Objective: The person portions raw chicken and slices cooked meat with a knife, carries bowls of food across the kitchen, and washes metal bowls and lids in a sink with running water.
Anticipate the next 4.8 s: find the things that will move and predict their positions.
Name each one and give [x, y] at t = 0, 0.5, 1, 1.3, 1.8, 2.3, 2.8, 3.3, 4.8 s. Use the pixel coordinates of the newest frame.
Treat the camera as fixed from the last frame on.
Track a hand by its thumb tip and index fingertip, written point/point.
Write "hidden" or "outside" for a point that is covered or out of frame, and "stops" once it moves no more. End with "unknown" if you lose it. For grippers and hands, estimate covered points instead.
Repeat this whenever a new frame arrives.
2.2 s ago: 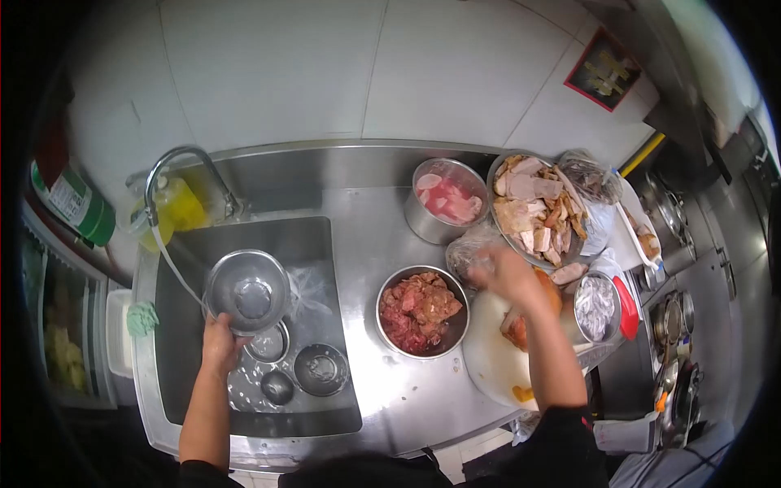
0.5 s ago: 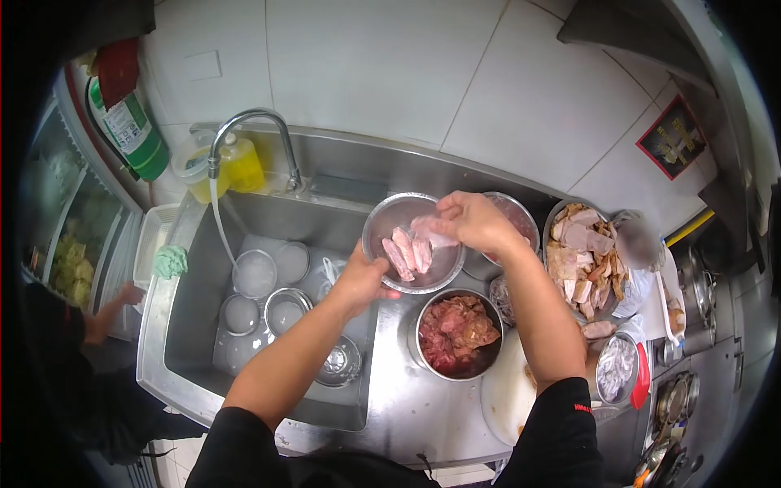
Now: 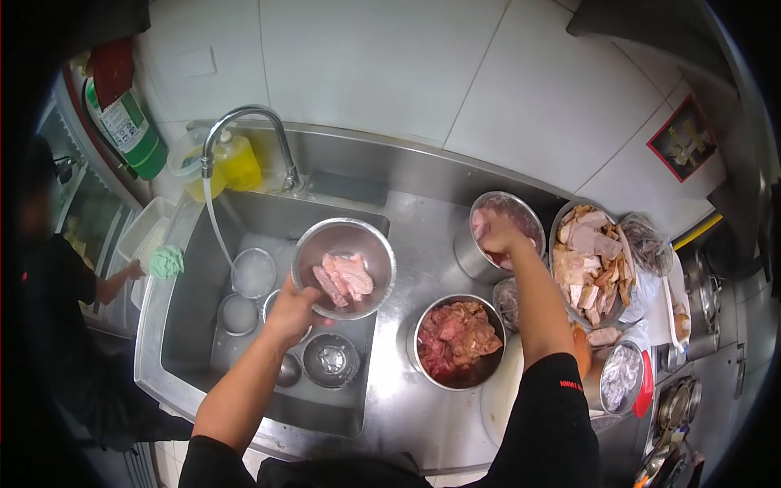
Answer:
steel mixing bowl: [344, 268] [301, 279] [307, 287] [303, 293] [307, 294] [318, 296] [285, 336] [280, 350] [230, 367]
handful of raw chicken wings: [343, 278] [303, 291] [309, 297] [306, 302] [308, 302] [318, 310] [281, 346] [277, 359] [232, 375]
handful of raw chicken wings: [491, 227] [499, 224] [500, 221] [491, 234] [496, 212] [329, 289] [294, 328] [294, 339] hidden
steel pot of raw red meat: [458, 342] [458, 342] [458, 342] [458, 342] [458, 342] [453, 344] [467, 326] [524, 222] hidden
left hand: [318, 293]/[314, 267] [279, 306]/[278, 283] [284, 314]/[281, 290] [283, 318]/[281, 294] [288, 316]/[285, 289] [299, 315]/[301, 289] [271, 340]/[275, 320] [260, 362]/[267, 330] [212, 372]/[228, 351]
right hand: [482, 243]/[480, 211] [502, 230]/[508, 215] [500, 232]/[500, 217] [492, 257]/[487, 246] [487, 227]/[490, 213] [405, 337]/[437, 298] [451, 368]/[468, 376] [513, 236]/[532, 253] [319, 203]/[326, 204]

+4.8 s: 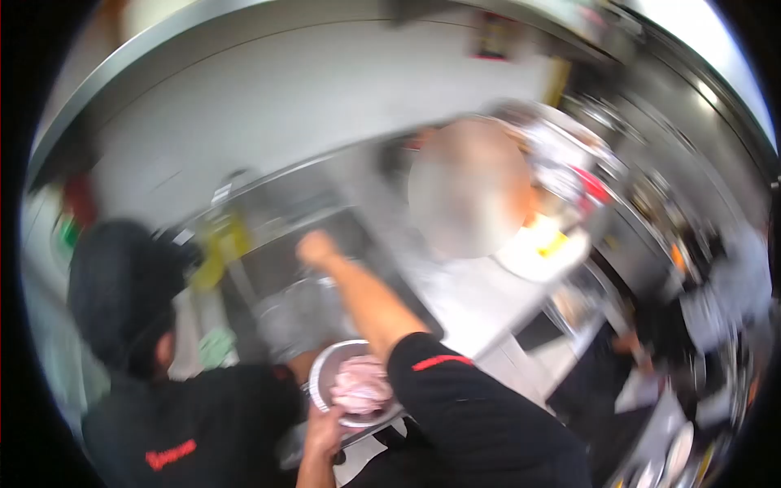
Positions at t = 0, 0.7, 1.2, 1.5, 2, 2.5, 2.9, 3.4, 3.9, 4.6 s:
steel mixing bowl: [355, 383] [541, 441] hidden hidden hidden hidden hidden hidden hidden hidden
handful of raw chicken wings: [360, 389] [536, 446] hidden hidden hidden hidden hidden hidden hidden hidden
white bowl of pale rice: hidden [675, 456] [675, 456] [675, 456] [671, 446] [708, 436] hidden hidden hidden hidden
left hand: [345, 408]/[339, 386] [489, 421]/[492, 406] unknown
right hand: [299, 254]/[302, 252] [611, 454]/[616, 449] unknown

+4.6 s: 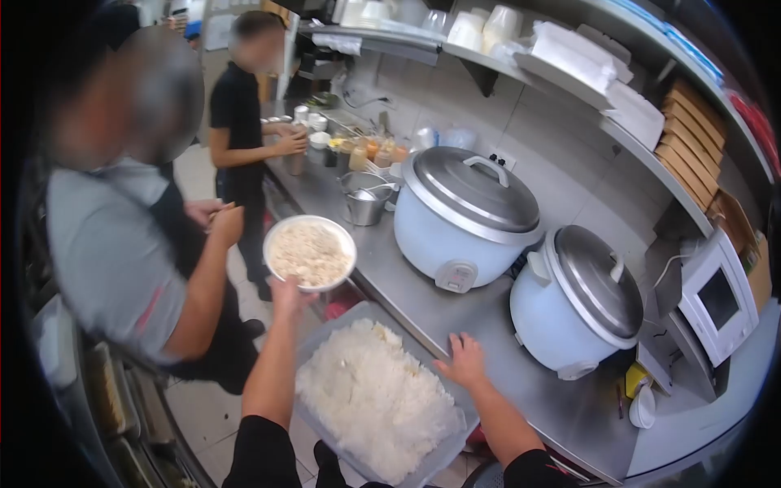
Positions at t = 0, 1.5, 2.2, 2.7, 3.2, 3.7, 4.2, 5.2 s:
white bowl of pale rice: [310, 253] hidden hidden hidden hidden hidden hidden [267, 243]
right hand: [439, 366]/[455, 338] outside unknown

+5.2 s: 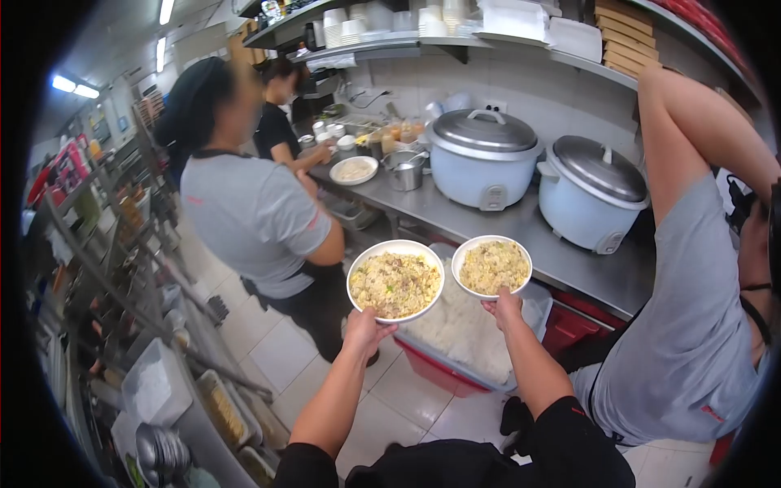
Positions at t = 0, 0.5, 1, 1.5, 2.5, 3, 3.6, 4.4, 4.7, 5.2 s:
white bowl of fried rice: [395, 281] [416, 245] [416, 238] [404, 316] hidden hidden hidden hidden hidden hidden
white bowl of fried rice: [492, 267] [511, 263] [511, 257] hidden hidden hidden hidden hidden hidden hidden
left hand: [374, 313]/[379, 304] [416, 254]/[417, 247] [416, 242]/[416, 239] [412, 401]/[398, 401] unknown
right hand: [501, 286]/[494, 286] [517, 279]/[514, 278] [517, 277]/[512, 276] [408, 386]/[410, 388] outside outside unknown

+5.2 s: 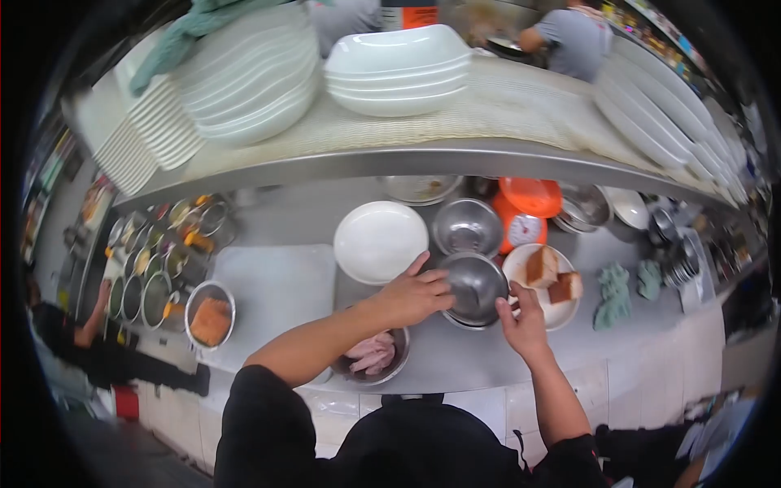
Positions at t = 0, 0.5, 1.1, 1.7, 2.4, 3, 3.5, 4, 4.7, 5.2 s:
steel mixing bowl: [372, 350] [372, 350] [375, 342] [387, 286] stops
handful of raw chicken wings: [371, 354] [371, 354] [372, 343] [379, 291] stops
small empty steel bowl: [471, 288] [475, 304] stops
empty white dish: [381, 242] [366, 233] [297, 195] stops
shallow steel bowl: [210, 315] [210, 315] [210, 315] [210, 315] [220, 266] [230, 253] stops
block of cooked pork belly: [210, 323] [210, 323] [210, 323] [210, 323] [270, 320] [268, 346] stops
block of cooked pork belly: hidden [219, 311] [219, 311] [219, 311] [219, 311] [219, 311] [266, 290] [274, 287] stops
long yellow-handled knife: [173, 307] [173, 307] [173, 307] [173, 307] [173, 307] [181, 324] [157, 352] [201, 358] [212, 360] [228, 370]
left hand: [425, 298]/[442, 291] [319, 235]/[317, 233] [284, 219]/[282, 208] [177, 328]/[174, 320] [204, 288]/[198, 256] [170, 331]/[167, 323] [141, 382]/[138, 371] [173, 394]/[173, 377] [181, 385]/[176, 377] [201, 398]/[197, 393]
right hand: [498, 304]/[511, 288] [483, 315]/[490, 300] [402, 336]/[414, 330] [332, 349]/[344, 345] [258, 338]/[260, 296] [262, 347]/[254, 314] [254, 292]/[267, 284] [260, 362]/[275, 329] [266, 354]/[269, 337] [269, 356]/[272, 340]

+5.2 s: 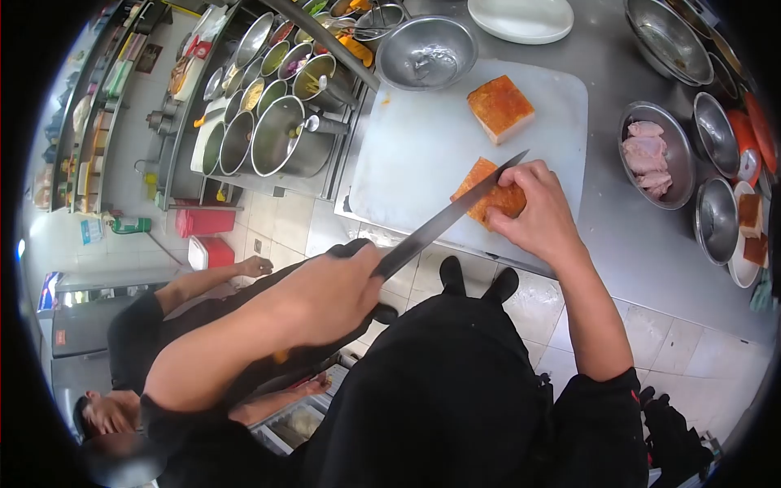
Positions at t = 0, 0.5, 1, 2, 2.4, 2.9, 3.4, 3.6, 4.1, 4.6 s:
long yellow-handled knife: [430, 229] [420, 247] [453, 236] [425, 248] [455, 239] [455, 246] [450, 258] [423, 271] [404, 203] [412, 219]
left hand: [374, 286]/[362, 274] [370, 298]/[357, 287] [409, 292]/[394, 285] [366, 300]/[348, 289] [394, 299]/[387, 288] [407, 300]/[393, 290] [400, 310]/[388, 301] [366, 318]/[353, 309] [343, 241]/[330, 237] [365, 255]/[356, 247]
right hand: [500, 210]/[510, 186] [499, 214]/[508, 187] [499, 212]/[509, 186] [506, 217]/[514, 196] [506, 220]/[513, 197] [510, 214]/[518, 193] [516, 211]/[524, 189] [517, 211]/[527, 189] [490, 179]/[502, 162] [487, 188]/[499, 171]

